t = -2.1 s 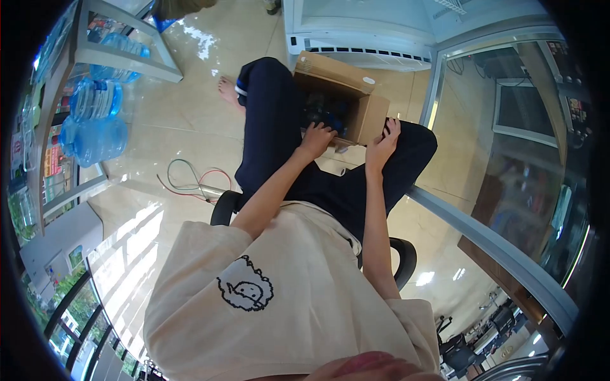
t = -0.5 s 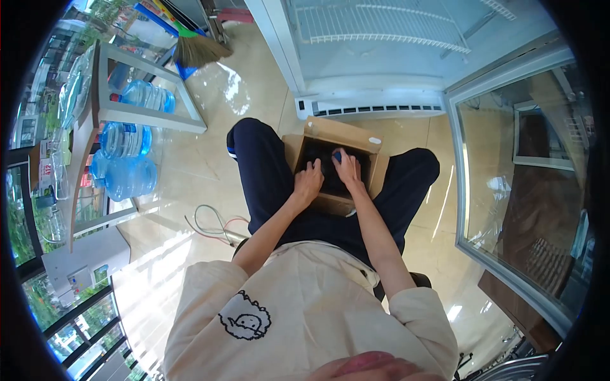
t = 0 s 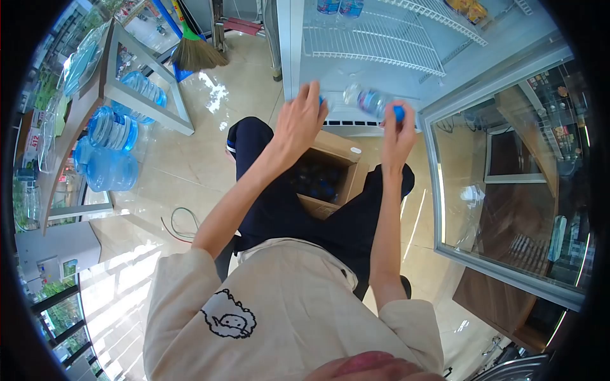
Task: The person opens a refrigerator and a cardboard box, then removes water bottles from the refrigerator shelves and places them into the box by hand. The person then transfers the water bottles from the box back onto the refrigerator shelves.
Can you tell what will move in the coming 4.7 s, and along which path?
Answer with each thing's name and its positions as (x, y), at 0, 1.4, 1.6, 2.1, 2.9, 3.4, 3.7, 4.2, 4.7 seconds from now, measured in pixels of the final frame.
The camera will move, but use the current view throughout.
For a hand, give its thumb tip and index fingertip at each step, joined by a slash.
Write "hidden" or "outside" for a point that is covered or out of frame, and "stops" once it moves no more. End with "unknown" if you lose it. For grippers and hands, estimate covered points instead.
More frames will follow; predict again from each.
small blue-capped water bottle: (319, 103) (334, 10) (334, 12) (326, 14) stops
small blue-capped water bottle: (372, 102) (361, 19) (356, 19) stops
left hand: (326, 102)/(315, 91) (355, 26)/(343, 2) (347, 20)/(326, 1) (337, 46)/(317, 28) (302, 190)/(296, 180) (297, 198)/(297, 186) (313, 199)/(313, 182) (304, 192)/(311, 184) (301, 192)/(302, 180)
right hand: (390, 107)/(392, 105) (357, 16)/(363, 4) (351, 13)/(363, 8) (357, 19)/(378, 14) (309, 198)/(317, 182) (319, 194)/(331, 182) (319, 187)/(326, 181) (320, 192)/(322, 188) (322, 182)/(325, 177)

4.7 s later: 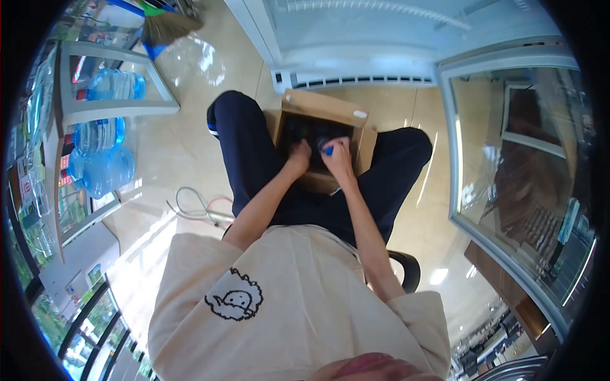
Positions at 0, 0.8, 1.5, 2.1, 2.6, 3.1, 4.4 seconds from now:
small blue-capped water bottle: (328, 150) (424, 8) outside stops
small blue-capped water bottle: hidden (343, 64) (377, 45) (422, 31) outside outside outside
left hand: (302, 160)/(302, 146) (320, 62)/(314, 56) (356, 36)/(346, 28) (443, 35)/(430, 6) (304, 145)/(298, 136) (309, 156)/(301, 144) (311, 149)/(306, 133)
right hand: (323, 153)/(326, 147) (444, 9)/(456, 6) outside (385, 31)/(418, 19) outside outside/(450, 3) (323, 139)/(335, 127)

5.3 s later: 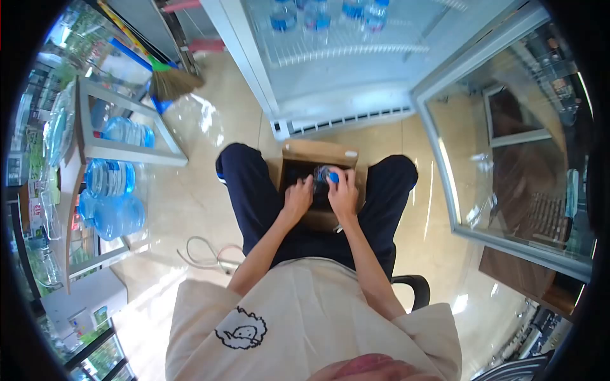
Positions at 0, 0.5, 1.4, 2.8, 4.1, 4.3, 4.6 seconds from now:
small blue-capped water bottle: (326, 175) (484, 43) outside hidden hidden hidden hidden
left hand: (310, 188)/(309, 179) (320, 61)/(300, 45) unknown
right hand: (330, 178)/(333, 171) (529, 74)/(540, 67) outside unknown

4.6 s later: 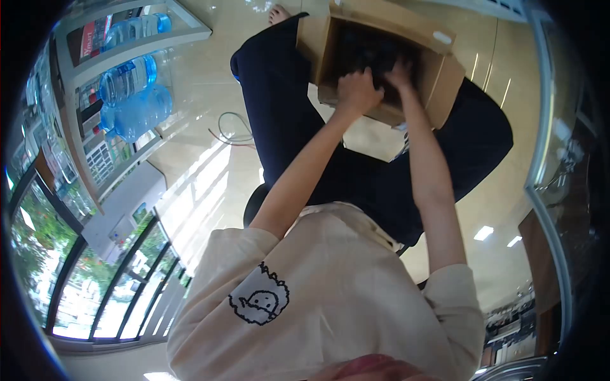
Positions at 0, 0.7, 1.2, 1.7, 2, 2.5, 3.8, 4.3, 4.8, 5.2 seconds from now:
open cardboard box: (376, 62) (399, 53) (399, 53) (399, 53) (399, 53) (399, 53) (384, 60) (380, 73) (374, 99) (379, 94)
small blue-capped water bottle: hidden hidden hidden (392, 70) (465, 56) hidden hidden hidden hidden hidden
left hand: (379, 85)/(368, 73) (385, 68)/(371, 42) (382, 68)/(372, 52) (370, 66)/(372, 42) (395, 38)/outside unknown
right hand: (380, 70)/(399, 50) (380, 55)/(392, 47) (373, 55)/(385, 43) (388, 82)/(386, 57) (461, 69)/(476, 45) unknown

